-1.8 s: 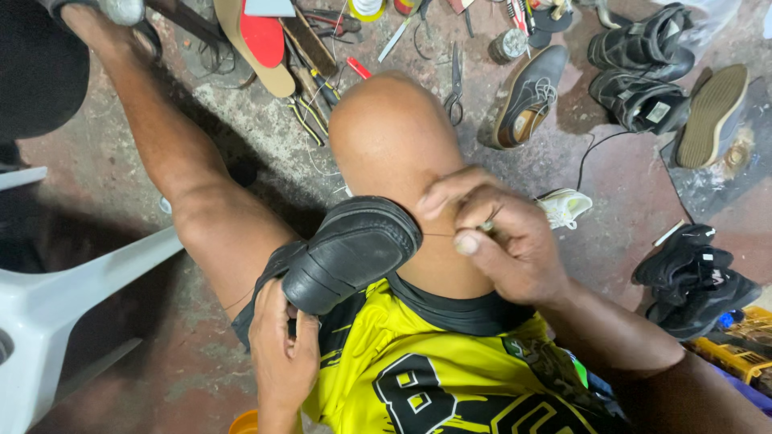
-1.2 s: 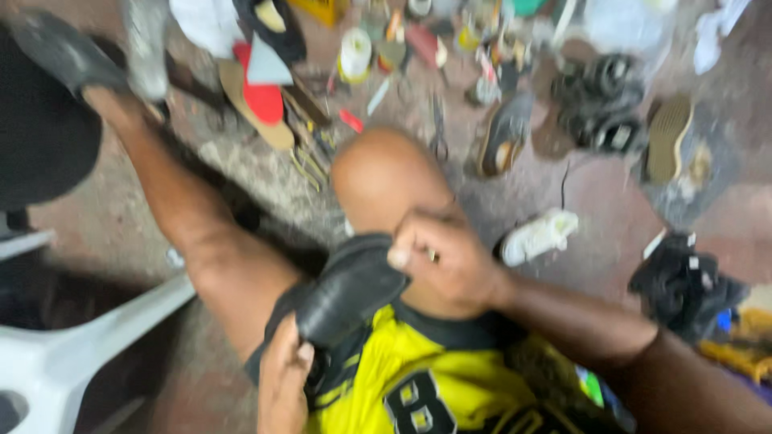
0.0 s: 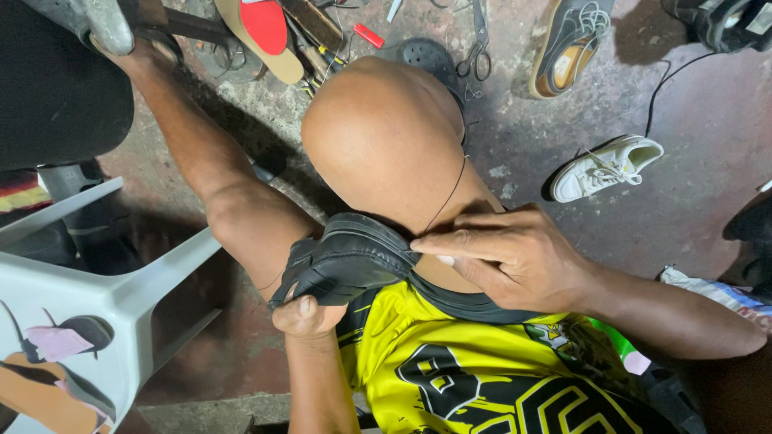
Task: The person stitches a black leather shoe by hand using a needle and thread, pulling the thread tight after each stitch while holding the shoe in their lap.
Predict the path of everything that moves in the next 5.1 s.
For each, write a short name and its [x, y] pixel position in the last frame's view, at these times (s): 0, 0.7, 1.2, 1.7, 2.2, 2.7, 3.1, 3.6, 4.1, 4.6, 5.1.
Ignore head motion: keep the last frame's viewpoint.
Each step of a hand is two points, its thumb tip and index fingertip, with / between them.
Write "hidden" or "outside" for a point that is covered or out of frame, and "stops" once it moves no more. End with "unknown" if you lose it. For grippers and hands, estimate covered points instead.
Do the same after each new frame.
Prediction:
black leather loafer: [339, 263] [325, 281] [332, 281] [331, 283] [322, 302] [346, 276] [327, 289] [328, 289] [347, 260] [343, 267] [346, 258]
stitching awl: [437, 250] hidden hidden hidden [415, 259] [455, 223] [421, 241] [382, 263] hidden hidden hidden
black thread: [449, 197] [449, 197] [449, 197] [449, 197] [264, 313] [261, 329] [232, 354] [241, 338] [256, 304] [258, 303] [252, 291]
left hand: [308, 307]/[346, 249] [301, 326]/[354, 258] [334, 329]/[363, 263] [339, 318]/[370, 262] [275, 362]/[296, 363] [347, 343]/[303, 335] [271, 400]/[282, 396] [322, 301]/[326, 288] [350, 284]/[361, 265] [353, 288]/[363, 274] [348, 291]/[356, 280]
right hand: [451, 251]/[421, 240] [469, 279]/[424, 234] [437, 273]/[402, 256] [436, 275]/[411, 256] [413, 268]/[399, 245] [444, 234]/[424, 216] [444, 250]/[410, 232] [432, 265]/[380, 264] [371, 281]/[348, 273] [414, 277]/[383, 263] [401, 258]/[388, 249]

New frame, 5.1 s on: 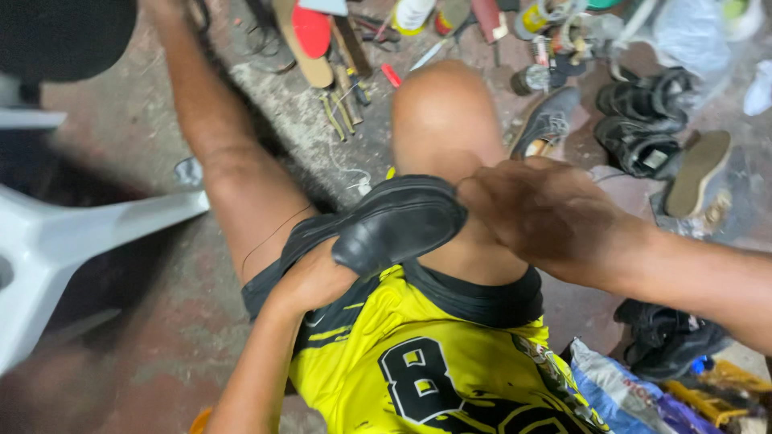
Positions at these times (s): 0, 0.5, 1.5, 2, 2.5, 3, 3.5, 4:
black leather loafer: [384, 229] [383, 231] [384, 220] [377, 204] [393, 199] [373, 217] [379, 220] [385, 238]
stitching awl: hidden hidden hidden [506, 225] [571, 206] [532, 216] [503, 224] [522, 215]
black thread: [268, 236] [318, 200] [494, 190] [540, 164] [560, 182] [490, 189] [484, 198] [476, 213]
left hand: [359, 269]/[367, 262] [353, 268]/[358, 265] [305, 248]/[301, 224] [478, 185]/[477, 177] [507, 215]/[523, 151] [502, 232]/[477, 139] [512, 223]/[477, 125] [261, 315]/[268, 309]
right hand: [484, 214]/[477, 204] [489, 217]/[487, 190] [510, 208]/[562, 197] [503, 246]/[520, 213] [529, 219]/[534, 215] [612, 114]/[615, 120] [531, 224]/[515, 191] [494, 237]/[489, 178]

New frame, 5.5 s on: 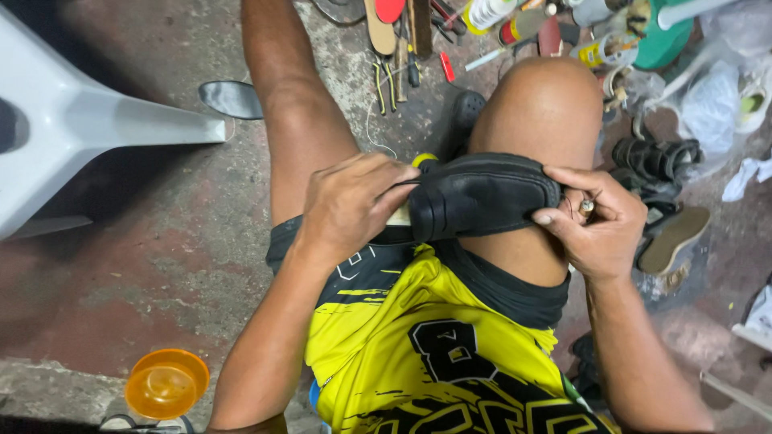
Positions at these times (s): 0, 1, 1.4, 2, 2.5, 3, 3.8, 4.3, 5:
black leather loafer: [458, 200] [442, 201] [436, 199] [454, 195] [421, 195] [423, 199] [438, 195] [439, 204] [428, 207]
stitching awl: [586, 207] [578, 201] [565, 194] [565, 209] [582, 215] [667, 197] [635, 190] [570, 234] hidden
black thread: [569, 207] [353, 172] [279, 215] [320, 188] [541, 216] [582, 200] [591, 174] stops
left hand: [412, 187]/[411, 169] [329, 251]/[289, 285] [192, 271]/[176, 274] [403, 215]/[389, 210] [383, 197]/[385, 202] [402, 207]/[406, 195] [395, 209]/[415, 185] [415, 221]/[446, 196] [395, 233]/[427, 201]
right hand: [535, 212]/[556, 174] [516, 221]/[546, 171] [509, 216]/[535, 167] [511, 231]/[550, 155] [531, 253]/[576, 151] [647, 189]/[632, 204] [664, 165]/[601, 180] [573, 245]/[570, 219] [574, 277]/[541, 216]

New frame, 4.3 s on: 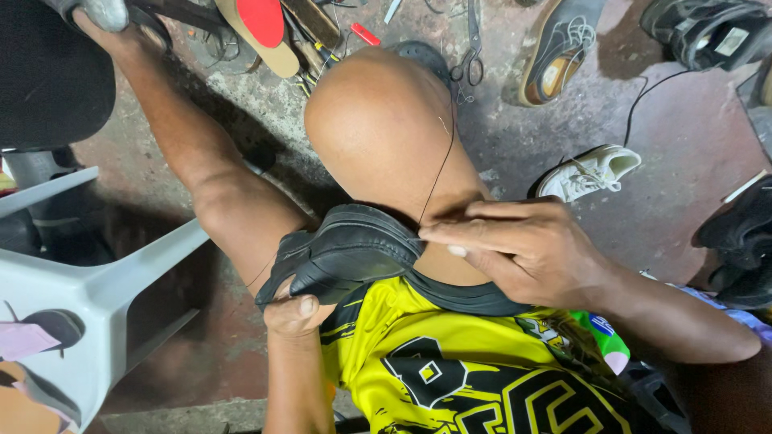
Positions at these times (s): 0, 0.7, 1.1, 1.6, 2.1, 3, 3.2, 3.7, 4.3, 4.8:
black leather loafer: [344, 257] [344, 256] [343, 257] [346, 259] [354, 258] [336, 270] [343, 261] [335, 274] [352, 256] [313, 288]
stitching awl: [449, 242] hidden hidden hidden hidden [437, 200] [441, 196] [409, 230] stops
black thread: [439, 175] [439, 175] [439, 175] [439, 175] [439, 175] [226, 324] [235, 320] [227, 323] [233, 313] [203, 331]
left hand: [307, 307]/[347, 244] [309, 314]/[342, 252] [303, 316]/[347, 251] [320, 316]/[353, 251] [337, 310]/[368, 254] [305, 361]/[278, 350] [330, 340]/[312, 338] [300, 313]/[312, 304] [332, 285]/[339, 270] [277, 367]/[268, 356]
right hand: [464, 248]/[436, 232] [493, 271]/[430, 224] [446, 264]/[419, 231] [446, 241]/[409, 234] [406, 253]/[415, 247] [441, 212]/[420, 200] [447, 212]/[430, 190] [431, 241]/[400, 227] [426, 239]/[374, 237] [418, 247]/[402, 231]

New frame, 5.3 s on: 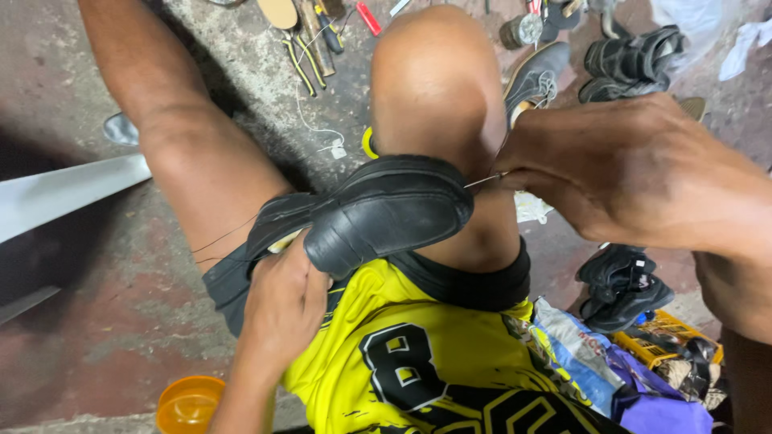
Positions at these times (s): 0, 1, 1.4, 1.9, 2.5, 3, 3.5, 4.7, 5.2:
black leather loafer: [374, 215] [363, 205] [355, 204] [359, 203] [344, 203] [350, 210] [374, 173] [353, 202] [350, 205]
stitching awl: [497, 176] hidden hidden [482, 172] hidden hidden hidden [536, 107] [559, 133]
black thread: [223, 237] [213, 229] [218, 227] [232, 209] [276, 185] [503, 149] [556, 147] [504, 139] [496, 189]
left hand: [319, 257]/[326, 237] [350, 224]/[360, 207] [347, 221]/[359, 204] [342, 232]/[353, 220] [320, 239]/[321, 239] [301, 250]/[326, 238] [494, 187]/[488, 153] [504, 217]/[492, 109] [508, 213]/[487, 107]
right hand: [517, 192]/[513, 167] [487, 187]/[464, 175] [476, 189]/[477, 182] [495, 188]/[500, 147] [480, 174]/[510, 156] [522, 165]/[568, 143] [520, 191]/[582, 168] [541, 117]/[554, 106] [619, 149]/[612, 108]

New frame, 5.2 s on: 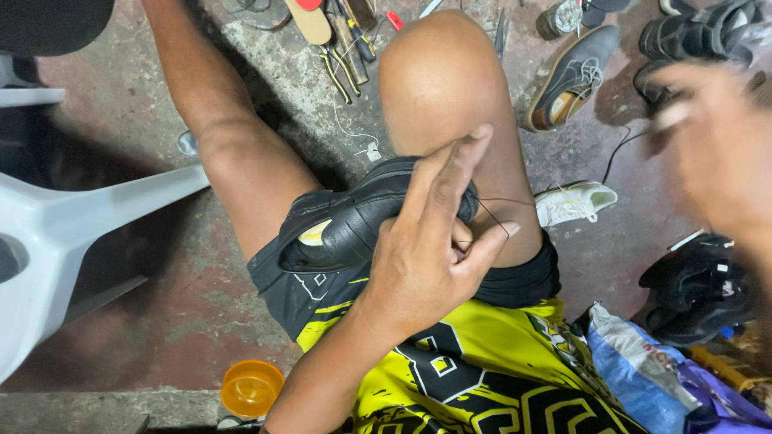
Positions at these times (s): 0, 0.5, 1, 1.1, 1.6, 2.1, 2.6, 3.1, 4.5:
black leather loafer: [359, 221] [379, 225] [358, 234] [364, 235] [374, 239] [378, 234] [359, 229] [353, 234] [356, 220]
stitching awl: [564, 147] [588, 182] [513, 174] [518, 182] [530, 196] [539, 189] [517, 175] [497, 181] [477, 195]
black thread: [504, 203] [535, 174] [533, 156] [515, 161] [435, 180] [366, 197] [260, 297] [277, 296] [517, 124]
left hand: [508, 228]/[472, 131] [272, 288]/[272, 286] [367, 300]/[367, 276] [370, 305]/[374, 295] [264, 190]/[268, 174] [337, 191]/[318, 201] [241, 298]/[223, 345] [185, 350]/[174, 375] [310, 235]/[309, 261]
right hand: [640, 158]/[629, 117] [585, 163]/[556, 128] [474, 214]/[469, 162] [476, 221]/[478, 167] [487, 228]/[496, 184] [493, 218]/[503, 173] [473, 208]/[474, 160] [454, 217]/[450, 164] [438, 251]/[450, 155]

